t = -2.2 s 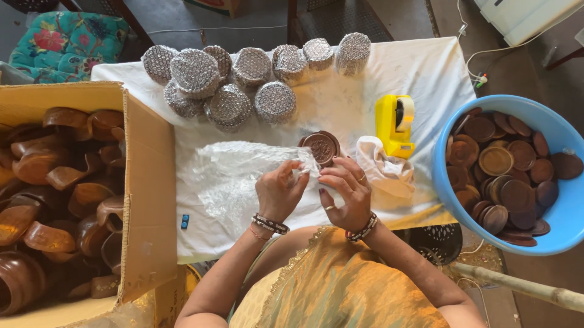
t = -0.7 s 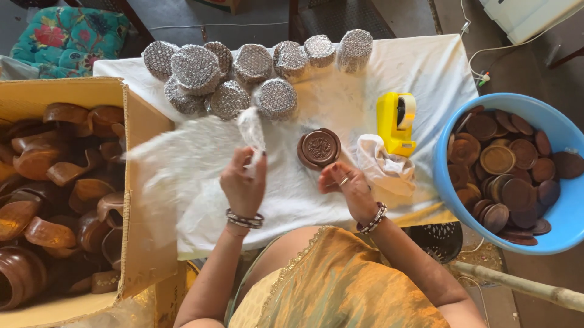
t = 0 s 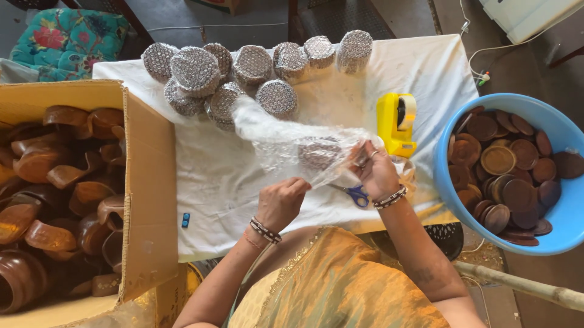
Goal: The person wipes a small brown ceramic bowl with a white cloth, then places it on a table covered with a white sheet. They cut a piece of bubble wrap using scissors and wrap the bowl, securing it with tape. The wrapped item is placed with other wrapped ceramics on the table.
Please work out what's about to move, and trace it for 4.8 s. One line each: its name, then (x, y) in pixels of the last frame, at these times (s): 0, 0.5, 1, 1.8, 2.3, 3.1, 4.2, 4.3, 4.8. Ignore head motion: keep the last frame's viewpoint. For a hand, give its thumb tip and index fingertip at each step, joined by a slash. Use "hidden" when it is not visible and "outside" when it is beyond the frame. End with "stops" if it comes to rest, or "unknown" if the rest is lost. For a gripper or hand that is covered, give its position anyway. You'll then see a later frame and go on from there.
clear bubble wrap sheet: (297, 146) (327, 168) (294, 174) (288, 195) (236, 190) (236, 191) (260, 178) (256, 179) (241, 153)
left hand: (305, 188)/(307, 188) (284, 175)/(273, 148) (271, 164)/(266, 160) (267, 156)/(265, 147) (303, 183)/(303, 169) (316, 200)/(298, 173) (307, 184)/(313, 185) (300, 185)/(307, 189) (219, 180)/(214, 173)
right hand: (369, 143)/(362, 144) (377, 149)/(377, 151) (353, 170)/(349, 174) (333, 178)/(336, 155) (330, 167)/(331, 168) (321, 183)/(320, 170) (299, 199)/(304, 172) (304, 187)/(303, 172) (307, 181)/(302, 178)

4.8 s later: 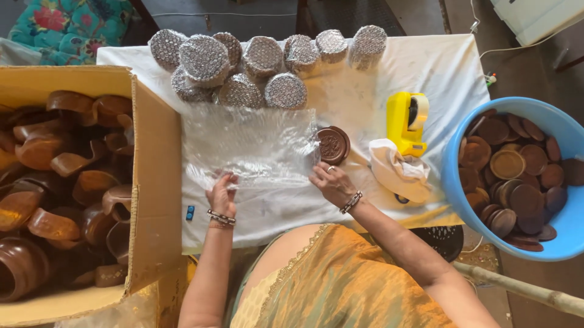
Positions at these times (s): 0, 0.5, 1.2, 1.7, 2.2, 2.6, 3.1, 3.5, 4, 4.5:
clear bubble wrap sheet: (251, 148) (259, 170) (254, 175) (252, 176) (256, 171) (279, 164) (294, 164) (298, 170) (301, 166) (301, 166)
small round brown ceramic bowl: (330, 146) (330, 146) (331, 147) (327, 158) (339, 161) (317, 158) (330, 144) (311, 168) stops
left hand: (227, 173)/(222, 166) (264, 167)/(258, 159) (309, 202)/(306, 165) (305, 206)/(301, 163) (303, 206)/(305, 166) (315, 200)/(338, 181) (333, 214)/(341, 191) (338, 221)/(340, 220) (310, 183)/(308, 181) (265, 176)/(267, 170)
right hand: (318, 179)/(313, 176) (329, 189)/(326, 189) (341, 144)/(352, 127) (335, 154)/(352, 148) (346, 159)/(347, 149) (330, 153)/(322, 143) (333, 143)/(343, 135) (314, 184)/(308, 175) (322, 190)/(311, 175) (321, 189)/(310, 177)

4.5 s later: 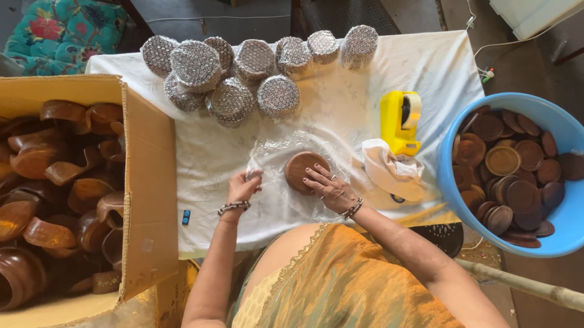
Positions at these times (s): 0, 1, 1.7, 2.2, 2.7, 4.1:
clear bubble wrap sheet: (297, 169) (313, 163) (305, 165) (310, 169) (308, 172) (306, 175)
left hand: (260, 180)/(263, 174) (310, 176)/(315, 162) (292, 158)/(288, 151) (310, 150)/(301, 158) (310, 182)/(312, 171) (308, 203)/(297, 171)
right hand: (317, 191)/(305, 180) (344, 174)/(371, 154) (314, 183)/(310, 173) (316, 192)/(307, 175) (318, 182)/(317, 177) (312, 167)/(320, 156)

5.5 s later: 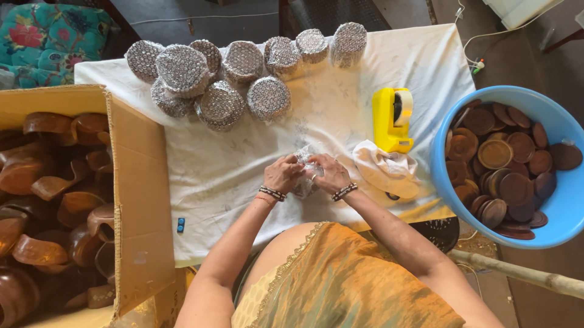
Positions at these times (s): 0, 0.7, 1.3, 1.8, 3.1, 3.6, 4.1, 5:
left hand: (305, 172)/(303, 168) (302, 175)/(302, 173) (296, 167)/(299, 158) (303, 175)/(304, 169) (301, 169)/(289, 153) (301, 164)/(284, 157) (302, 165)/(302, 154) (300, 161)/(300, 155)
right hand: (308, 173)/(312, 161) (311, 157)/(317, 153) (303, 168)/(306, 168) (316, 152)/(325, 150) (309, 171)/(314, 162) (309, 159)/(307, 147) (311, 159)/(302, 152) (308, 158)/(301, 150)

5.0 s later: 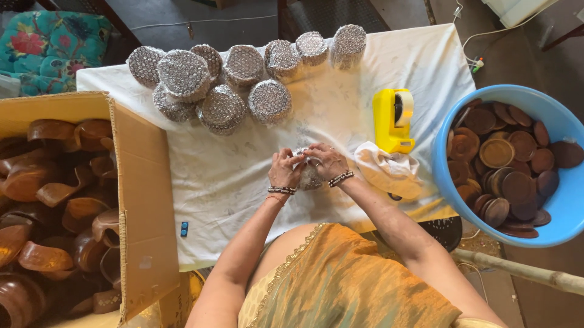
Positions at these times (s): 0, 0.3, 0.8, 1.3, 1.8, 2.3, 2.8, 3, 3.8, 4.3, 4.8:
right hand: (312, 161)/(305, 153) (356, 141)/(355, 138) (399, 128)/(399, 133) (410, 151)/(411, 151) (401, 153)/(397, 161) (394, 151)/(394, 149) (307, 153)/(311, 163) (306, 154)/(310, 165) (309, 158)/(310, 166) (310, 169)/(316, 183) (313, 176)/(332, 173)

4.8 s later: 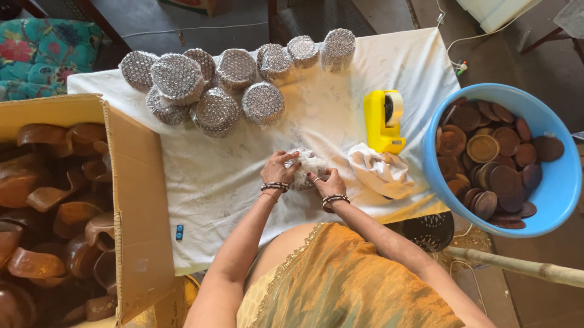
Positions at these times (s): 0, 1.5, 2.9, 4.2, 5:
clear bubble wrap sheet: (306, 169) (304, 161) (287, 145) (247, 91) (245, 89)
small round brown ceramic bowl: (306, 169) (304, 162) (287, 145) (247, 91) (245, 89)
left hand: (300, 164)/(296, 154) (297, 167)/(299, 164) (292, 163)/(277, 140) (237, 90)/(231, 84) (276, 179)/(267, 159)
right hand: (309, 175)/(327, 172) (330, 172)/(333, 170) (337, 174)/(338, 179) stops

